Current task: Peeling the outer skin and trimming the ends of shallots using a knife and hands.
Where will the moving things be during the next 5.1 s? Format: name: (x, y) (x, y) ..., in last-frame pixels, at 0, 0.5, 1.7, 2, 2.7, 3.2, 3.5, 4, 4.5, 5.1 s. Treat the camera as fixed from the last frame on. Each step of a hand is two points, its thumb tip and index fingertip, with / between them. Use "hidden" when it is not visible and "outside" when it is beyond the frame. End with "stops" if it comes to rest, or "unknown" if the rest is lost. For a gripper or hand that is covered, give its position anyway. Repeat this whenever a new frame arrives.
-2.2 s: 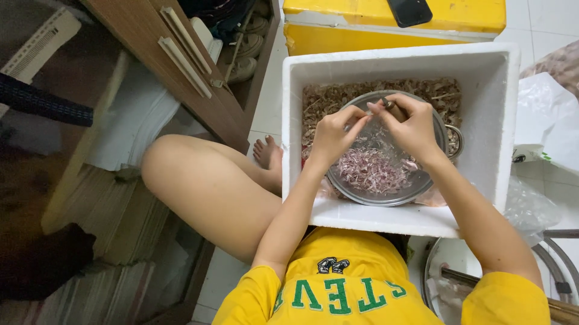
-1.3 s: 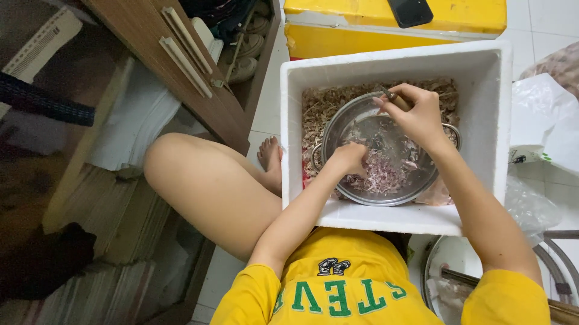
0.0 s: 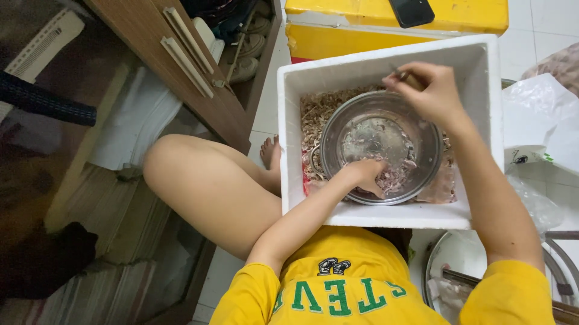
small wooden-handled knife: (409, 79) (569, 118) (511, 146) (523, 189) (487, 145) (533, 154) (546, 162) (565, 176) (554, 147) (543, 117)
white styrofoam box: (389, 134) (387, 129) (382, 126) stops
white plastic bag: (540, 122) (540, 122) (542, 131) (542, 131) (544, 144) (550, 143) (550, 159) (548, 145) (557, 133) (564, 155)
left hand: (382, 196)/(383, 171) (380, 194)/(381, 169) (376, 190)/(377, 164) stops
right hand: (392, 83)/(394, 75) outside/(576, 71) (537, 119)/(538, 121) (515, 177)/(521, 171) (484, 150)/(488, 144) (531, 153)/(531, 148) (523, 169)/(551, 207) (568, 169)/(576, 171) outside (567, 117)/(567, 109)

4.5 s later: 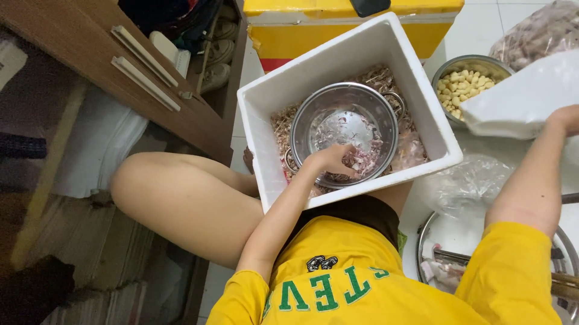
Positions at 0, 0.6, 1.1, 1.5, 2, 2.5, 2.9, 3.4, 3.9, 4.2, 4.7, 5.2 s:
small wooden-handled knife: (525, 111) (511, 84) (480, 132) (542, 136) (508, 156) (474, 175) (420, 197) (449, 188) (417, 192) (468, 187) (465, 132) (458, 162)
white plastic bag: (527, 97) (537, 118) (537, 121) (561, 154) (554, 164) stops
clear plastic bag: (466, 185) (466, 185) (466, 185) (466, 185) (466, 185) (483, 172) (464, 179) (468, 175) (471, 180) (476, 176) (479, 157) (471, 172)
right hand: outside/(568, 103) (533, 80)/(532, 73) (458, 110)/(462, 125) (533, 137)/(541, 141) (485, 180)/(500, 172) (468, 174)/(470, 176) (408, 196)/(418, 198) (471, 173)/(471, 175) (424, 164)/(430, 164) (466, 181)/(472, 177) (448, 125)/(451, 125) (451, 157)/(454, 159)

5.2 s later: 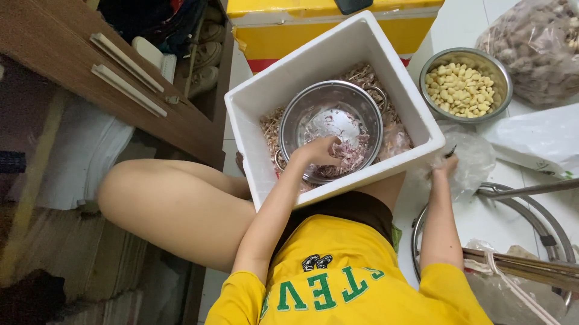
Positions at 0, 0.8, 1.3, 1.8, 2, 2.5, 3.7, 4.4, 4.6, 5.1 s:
small wooden-handled knife: (450, 153) hidden hidden hidden hidden hidden (470, 214) (522, 226) (497, 180) (340, 89)
clear plastic bag: (461, 162) (458, 160) (456, 166) (451, 168) (453, 168) (447, 175) (429, 190) stops
left hand: (344, 167)/(339, 145) (343, 168)/(338, 146) (343, 168)/(338, 146) (344, 168)/(337, 146) (344, 167)/(338, 145) (332, 149)/(339, 141) (336, 135)/(339, 128) (336, 136)/(339, 128) (337, 133)/(339, 123) (320, 118)/(303, 91)
right hand: (442, 149)/(445, 151) (443, 138)/(444, 140) (421, 165)/(449, 158) (413, 172)/(418, 176) (416, 169)/(418, 174) (451, 188)/(451, 189) (486, 187)/(486, 184) (524, 191)/(521, 194) (488, 134)/(492, 132) (313, 92)/(317, 88)

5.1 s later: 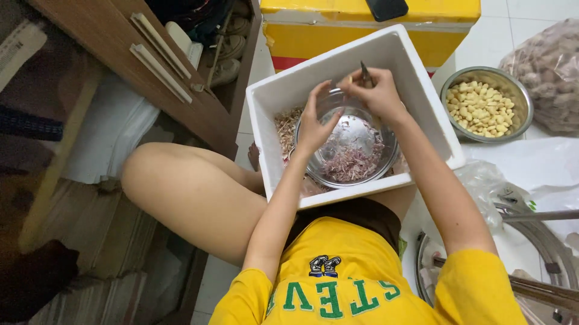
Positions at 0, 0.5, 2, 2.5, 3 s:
small wooden-handled knife: (368, 83) (378, 114) (375, 124) stops
garlic clove: (344, 85) (354, 103) (348, 112) stops
left hand: (343, 112)/(329, 83) (353, 119)/(346, 95) (352, 120)/(350, 94) stops
right hand: (340, 84)/(344, 81) (352, 107)/(354, 101) (351, 112)/(353, 115) stops

